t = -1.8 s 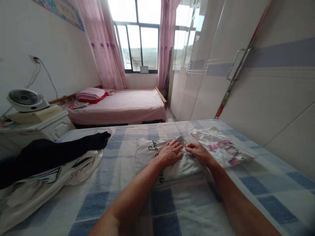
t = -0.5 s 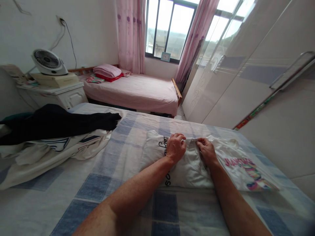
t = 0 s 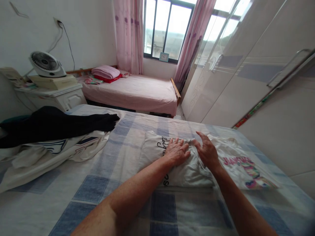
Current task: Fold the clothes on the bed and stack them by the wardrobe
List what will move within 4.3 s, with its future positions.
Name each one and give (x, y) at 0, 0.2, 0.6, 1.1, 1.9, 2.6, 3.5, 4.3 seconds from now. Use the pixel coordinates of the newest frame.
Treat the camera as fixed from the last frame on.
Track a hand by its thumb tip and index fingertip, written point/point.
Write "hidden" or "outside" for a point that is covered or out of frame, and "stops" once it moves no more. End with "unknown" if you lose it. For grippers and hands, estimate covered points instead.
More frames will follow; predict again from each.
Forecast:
light gray T-shirt with black script: (178, 164) (175, 164) (173, 162) (177, 167) (205, 190) (164, 160) (164, 157) (165, 154)
left hand: (191, 152)/(189, 146) (188, 149)/(188, 142) (178, 144)/(179, 139) (151, 156)/(149, 142) (167, 126)/(171, 122) (129, 173)/(138, 174) (144, 160)/(146, 159) (148, 146)/(149, 148)
right hand: (195, 142)/(195, 134) (190, 159)/(189, 149) (190, 159)/(191, 150) (154, 196)/(157, 164) (244, 127)/(230, 130) (203, 183)/(194, 176) (186, 166)/(181, 163) (183, 166)/(180, 161)

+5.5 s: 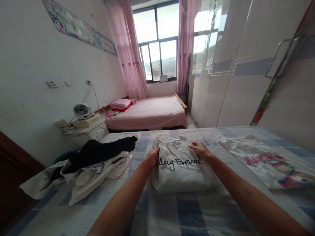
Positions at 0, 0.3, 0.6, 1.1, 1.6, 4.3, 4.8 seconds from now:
light gray T-shirt with black script: (180, 164) (180, 164) (178, 165) (177, 164) (178, 166) (184, 158) (214, 157)
left hand: (164, 147)/(163, 150) (161, 144)/(162, 147) (154, 152)/(155, 153) (154, 147)/(153, 148) (168, 157)/(168, 149) (157, 150)/(161, 150) (155, 150)/(159, 152)
right hand: (188, 146)/(188, 147) (186, 141)/(185, 142) (184, 143)/(184, 146) (184, 141)/(184, 144) (177, 146)/(177, 139) (187, 161)/(186, 155) unknown

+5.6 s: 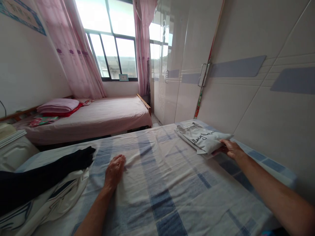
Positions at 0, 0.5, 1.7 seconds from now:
left hand: (122, 158)/(126, 160) (112, 157)/(116, 155) (117, 141)/(113, 138)
right hand: (217, 142)/(219, 140) (177, 153)/(175, 144) (157, 129)/(160, 126)

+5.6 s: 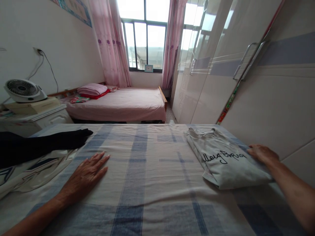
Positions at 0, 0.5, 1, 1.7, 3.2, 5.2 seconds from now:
black shirt with white collar and sleeve: (32, 144) (32, 144) (32, 144) (32, 144) outside (116, 223)
left hand: (105, 168)/(109, 156) (105, 168)/(108, 156) (140, 146)/(141, 139) (143, 144)/(145, 138) outside (68, 218)/(72, 213)

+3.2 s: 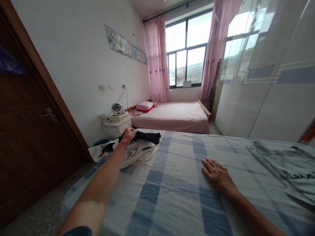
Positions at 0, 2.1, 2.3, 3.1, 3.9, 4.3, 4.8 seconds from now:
black shirt with white collar and sleeve: (138, 136) (210, 189) (208, 192) (209, 191) (199, 180) (199, 177) (202, 193)
left hand: (137, 131)/(137, 133) (184, 175)/(182, 174) (191, 177)/(188, 176) (197, 174)/(194, 169) (165, 160)/(166, 158) (159, 152)/(160, 148) (182, 171)/(186, 169)

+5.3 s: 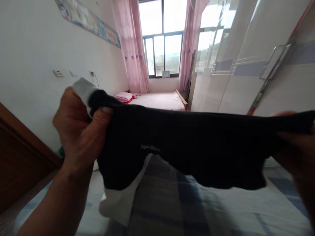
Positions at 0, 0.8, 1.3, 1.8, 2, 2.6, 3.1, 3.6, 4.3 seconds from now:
black shirt with white collar and sleeve: (182, 144) (184, 149) (180, 142) (185, 153) (187, 169) (187, 169) (187, 169) (184, 168) (189, 167)
left hand: (110, 104)/(105, 101) (147, 173)/(154, 152) (151, 140)/(153, 137) (150, 140)/(148, 143) (143, 140)/(142, 142) (133, 140)/(135, 142) (130, 138)/(132, 136) (146, 144)/(142, 147) (141, 137)/(139, 130)
right hand: (263, 130)/(256, 123) (204, 160)/(198, 149) (211, 146)/(208, 145) (221, 136)/(216, 144) (216, 140)/(214, 144) (206, 143)/(208, 143) (207, 144)/(207, 143) (209, 143)/(209, 145) (208, 133)/(204, 134)

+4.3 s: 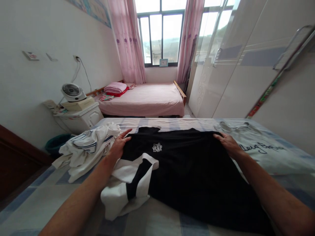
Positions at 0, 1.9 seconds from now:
black shirt with white collar and sleeve: (190, 170) (176, 149)
left hand: (133, 138)/(132, 129) (128, 161)/(131, 150)
right hand: (213, 134)/(208, 134) (228, 158)/(224, 152)

